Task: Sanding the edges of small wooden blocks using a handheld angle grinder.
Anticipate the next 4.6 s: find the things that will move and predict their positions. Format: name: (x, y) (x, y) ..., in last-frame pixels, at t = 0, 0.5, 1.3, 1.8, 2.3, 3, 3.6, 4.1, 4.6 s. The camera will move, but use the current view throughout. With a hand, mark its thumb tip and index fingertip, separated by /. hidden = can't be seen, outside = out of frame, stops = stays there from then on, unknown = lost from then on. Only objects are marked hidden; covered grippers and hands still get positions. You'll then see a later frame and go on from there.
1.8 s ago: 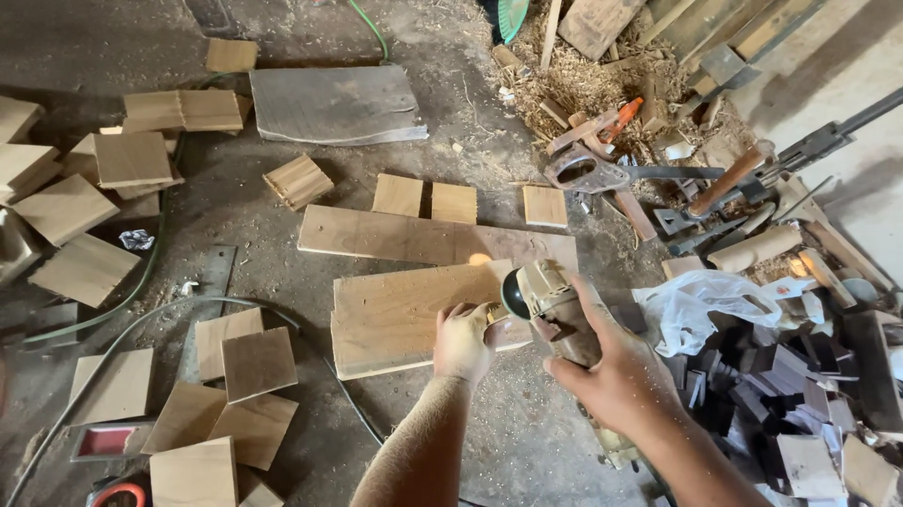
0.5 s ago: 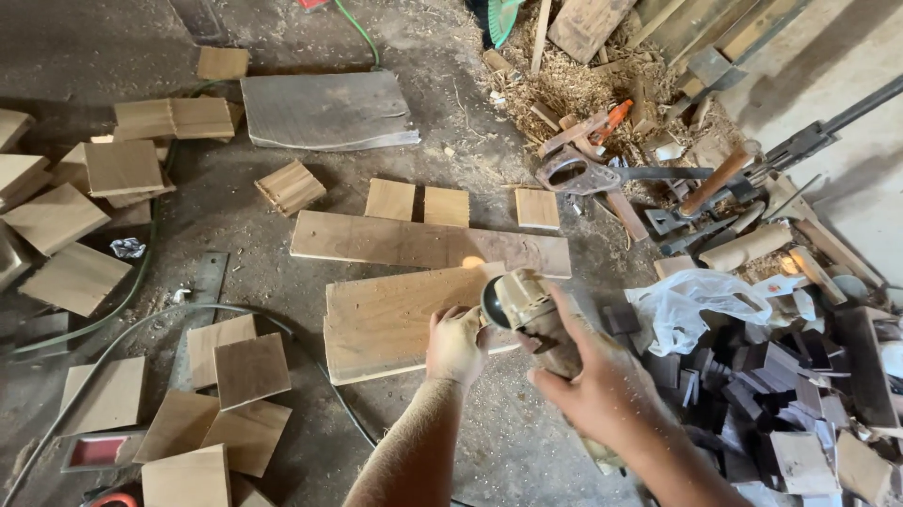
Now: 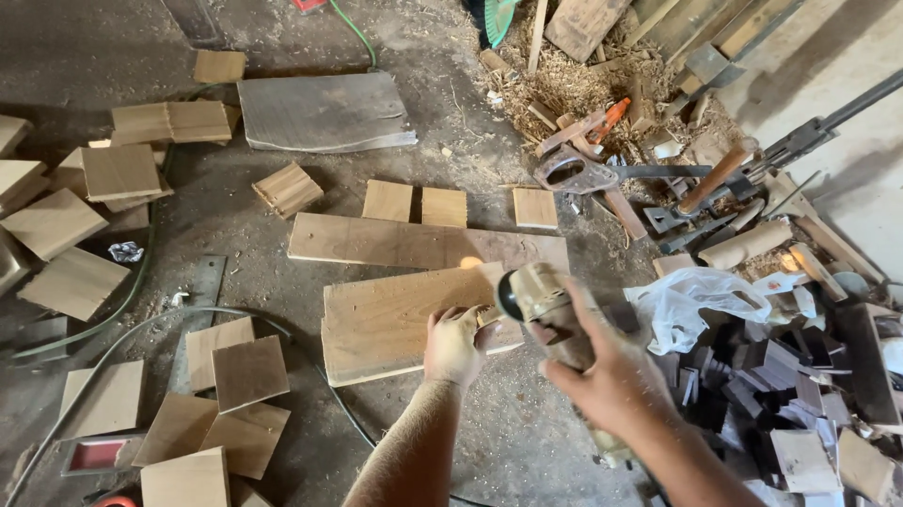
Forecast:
beige angle grinder: (567, 345) (591, 339) (578, 345) (568, 346) (579, 346) (551, 353) (576, 345) stops
right hand: (547, 366)/(570, 272) (569, 363)/(598, 274) (554, 365)/(582, 271) (546, 367)/(575, 273) (556, 364)/(582, 270) (535, 374)/(546, 277) (555, 365)/(580, 268) (558, 370)/(581, 271) (562, 367)/(587, 271)

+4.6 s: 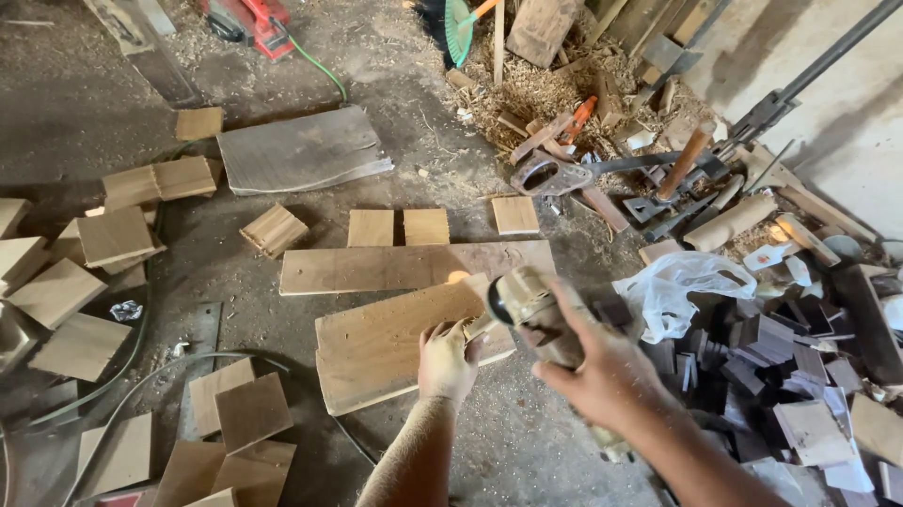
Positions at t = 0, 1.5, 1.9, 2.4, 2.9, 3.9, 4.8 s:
beige angle grinder: (559, 348) (622, 355) (577, 349) (536, 357) (580, 333) (591, 339) (588, 341)
small wooden block: (481, 328) (512, 315) (485, 323) (478, 332) (492, 322) stops
left hand: (477, 342)/(473, 325) (501, 321)/(497, 309) (479, 339)/(473, 315) (476, 343)/(477, 320) (483, 342)/(480, 326) (483, 344)/(481, 325) (476, 347)/(477, 330)
right hand: (543, 371)/(553, 273) (592, 378)/(638, 287) (548, 373)/(577, 277) (522, 383)/(525, 287) (548, 353)/(569, 266) (551, 360)/(574, 278) (563, 358)/(588, 270)

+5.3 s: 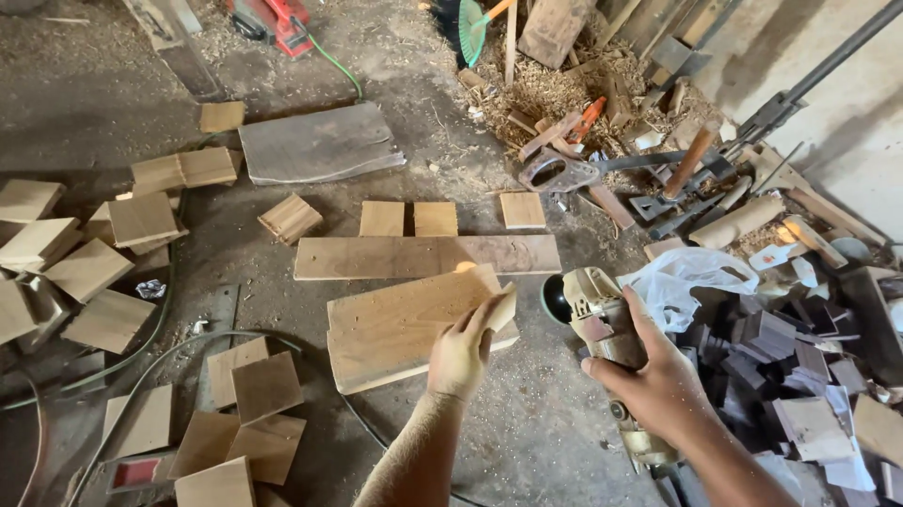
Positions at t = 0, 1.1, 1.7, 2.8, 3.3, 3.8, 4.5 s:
beige angle grinder: (615, 352) (594, 353) (586, 350) (622, 346) (641, 343) (664, 352) (654, 355)
left hand: (488, 328)/(498, 293) (476, 329)/(469, 308) (477, 328)/(469, 306) (496, 334)/(457, 288) (624, 420)/(592, 406) (652, 436)/(613, 424) (631, 438)/(608, 432)
right hand: (588, 370)/(630, 290) (569, 363)/(608, 294) (567, 354)/(595, 289) (619, 327)/(621, 325) (655, 330)/(632, 322) (671, 338)/(641, 328) (676, 345)/(643, 326)

